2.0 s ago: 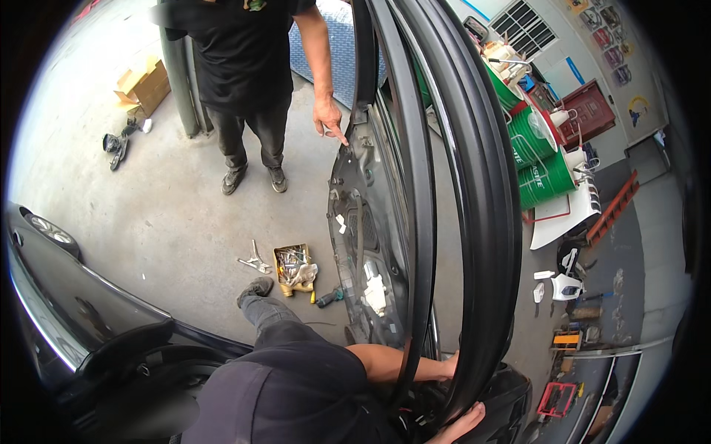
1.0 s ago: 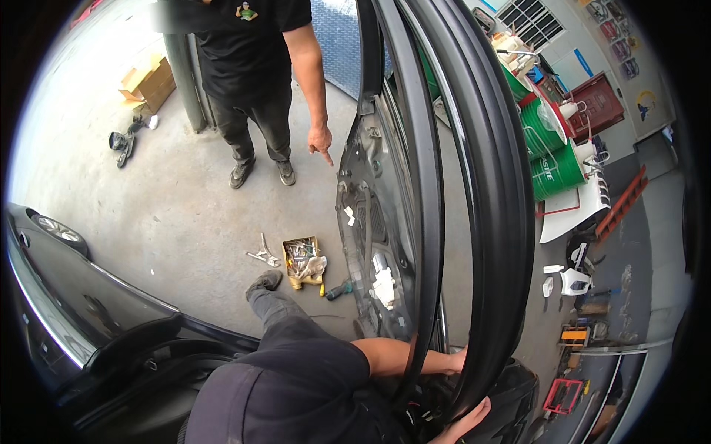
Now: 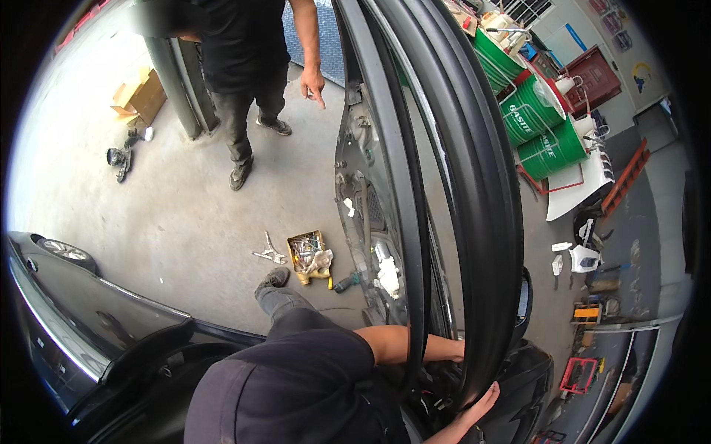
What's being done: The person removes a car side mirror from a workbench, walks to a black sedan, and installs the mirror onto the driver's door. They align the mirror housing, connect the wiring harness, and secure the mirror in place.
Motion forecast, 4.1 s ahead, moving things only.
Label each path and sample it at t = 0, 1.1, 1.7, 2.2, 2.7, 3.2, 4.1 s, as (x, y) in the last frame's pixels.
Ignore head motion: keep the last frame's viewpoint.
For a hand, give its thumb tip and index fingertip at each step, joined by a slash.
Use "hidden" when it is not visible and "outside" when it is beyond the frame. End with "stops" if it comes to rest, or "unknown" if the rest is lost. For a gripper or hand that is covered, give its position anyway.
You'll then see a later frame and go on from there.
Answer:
black car side mirror: (524, 295) (500, 317) (499, 320) (497, 322) (499, 328) stops
left hand: (498, 352)/(496, 343) (491, 334)/(483, 340) (491, 326)/(485, 340) (486, 326)/(479, 340) (488, 339)/(482, 351) (490, 343)/(475, 355) (486, 342)/(476, 347)
right hand: (494, 386)/(494, 380) (483, 388)/(487, 388) (426, 399)/(435, 405) (420, 389)/(418, 388) (413, 386)/(418, 381) (400, 390)/(406, 384) (420, 383)/(426, 383)

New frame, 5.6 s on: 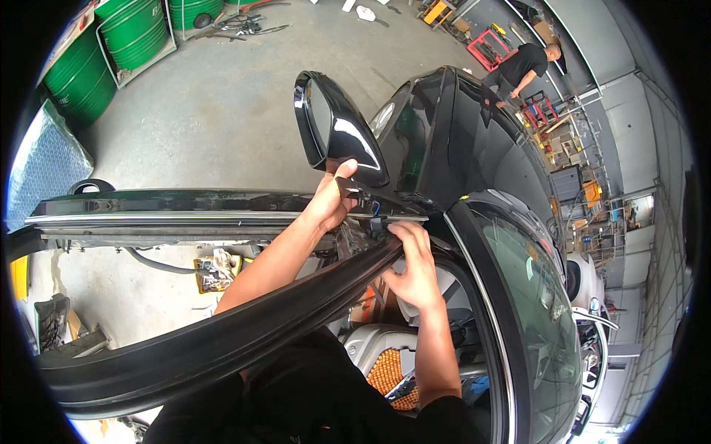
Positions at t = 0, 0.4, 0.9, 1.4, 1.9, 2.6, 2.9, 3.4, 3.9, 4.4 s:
right hand: (390, 266)/(395, 229) (388, 266)/(383, 232) (385, 268)/(381, 232) (399, 259)/(381, 230) (379, 275)/(370, 230) (378, 272)/(371, 232) (374, 272)/(377, 239) (374, 270)/(378, 240) (372, 272)/(373, 241) (374, 269)/(369, 236)

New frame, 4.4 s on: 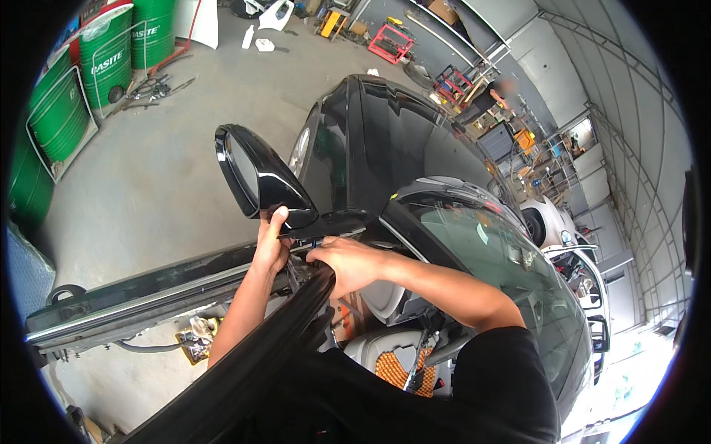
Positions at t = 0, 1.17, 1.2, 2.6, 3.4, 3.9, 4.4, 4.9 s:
right hand: (329, 290)/(315, 264) (335, 291)/(326, 257) (336, 291)/(328, 256) (336, 294)/(315, 252) (329, 291)/(311, 256) (335, 288)/(345, 272) (304, 274)/(320, 268) (308, 272)/(316, 278)

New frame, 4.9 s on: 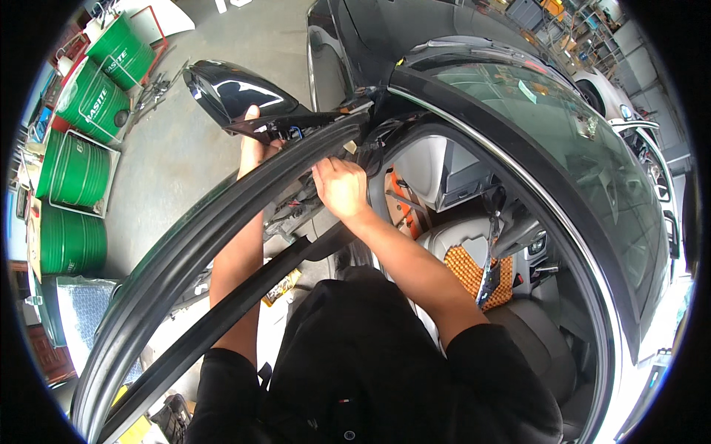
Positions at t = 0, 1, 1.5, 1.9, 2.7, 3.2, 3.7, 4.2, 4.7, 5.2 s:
black car side mirror: (240, 100) (240, 95) (239, 99) (240, 106) (233, 112) (240, 111) stops
left hand: (254, 107)/(279, 109) (258, 112)/(290, 119) (265, 118)/(278, 124) (262, 133)/(277, 137) (247, 127)/(274, 135) (251, 120)/(275, 122) (255, 119)/(274, 115) (258, 124)/(274, 136) (250, 120)/(281, 128) (257, 121)/(277, 132)
right hand: (314, 168)/(324, 172) (315, 168)/(317, 165) (315, 172)/(315, 167) (318, 176)/(316, 171) (305, 177)/(315, 168) (311, 170)/(324, 172) (315, 168)/(327, 169) (317, 171)/(328, 176) (307, 173)/(305, 175) (312, 167)/(312, 169)

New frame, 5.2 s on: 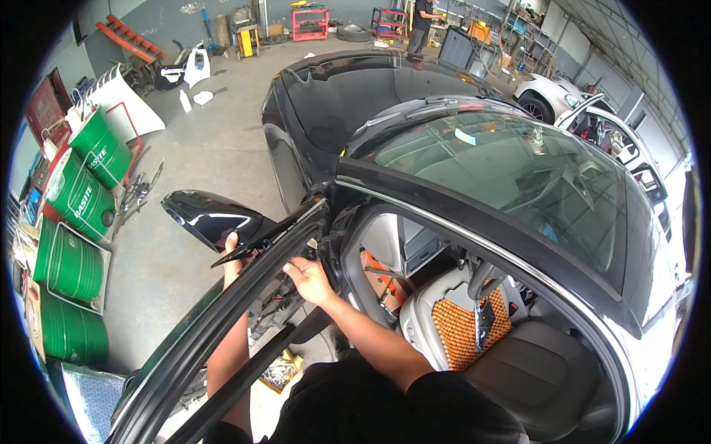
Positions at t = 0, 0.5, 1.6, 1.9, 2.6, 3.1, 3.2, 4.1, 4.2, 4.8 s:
left hand: (233, 232)/(250, 238) (231, 230)/(245, 223) (229, 233)/(243, 225) (232, 229)/(248, 223) (235, 229)/(240, 221) (239, 235)/(258, 235) (238, 237)/(258, 236) (248, 238)/(250, 234) stops
right hand: (285, 266)/(285, 266) (284, 267)/(292, 275) (288, 264)/(296, 264) (297, 262)/(300, 256) (293, 262)/(301, 260) (300, 263)/(305, 261) (310, 267)/(309, 258) (225, 179)/(228, 186) (206, 185)/(217, 194) (163, 192)/(170, 208)

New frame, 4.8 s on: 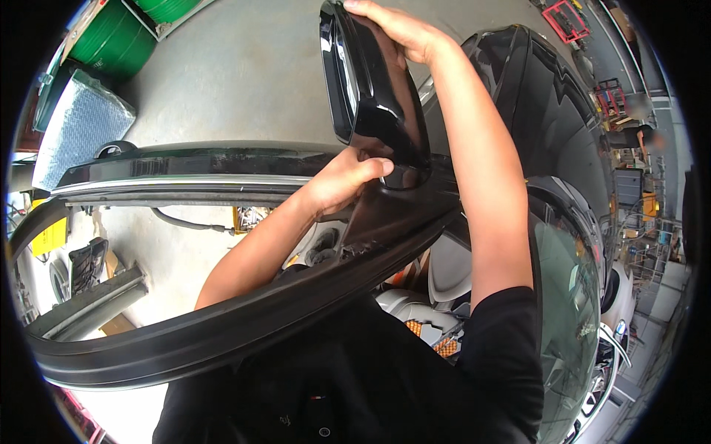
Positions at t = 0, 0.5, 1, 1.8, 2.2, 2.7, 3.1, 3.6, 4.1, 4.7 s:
black car side mirror: (375, 91) (375, 97) (370, 90) (360, 92) (376, 84) (379, 78) (384, 74) (397, 69) (388, 76) (393, 73)
left hand: (393, 165)/(389, 152) (404, 164)/(393, 147) (402, 171)/(394, 151) (387, 185)/(363, 173) (356, 204)/(359, 192) (293, 49)/(313, 73) (361, 45)/(346, 53) (377, 35)/(342, 36) (379, 52)/(340, 44) (383, 48)/(346, 37)
right hand: (346, 1)/(332, 25) (360, 0)/(344, 19) (428, 128)/(396, 97) (382, 167)/(400, 127) (385, 167)/(409, 120) (387, 166)/(414, 122) (388, 169)/(423, 122) (393, 172)/(432, 119) (391, 172)/(425, 123) (460, 51)/(413, 56)

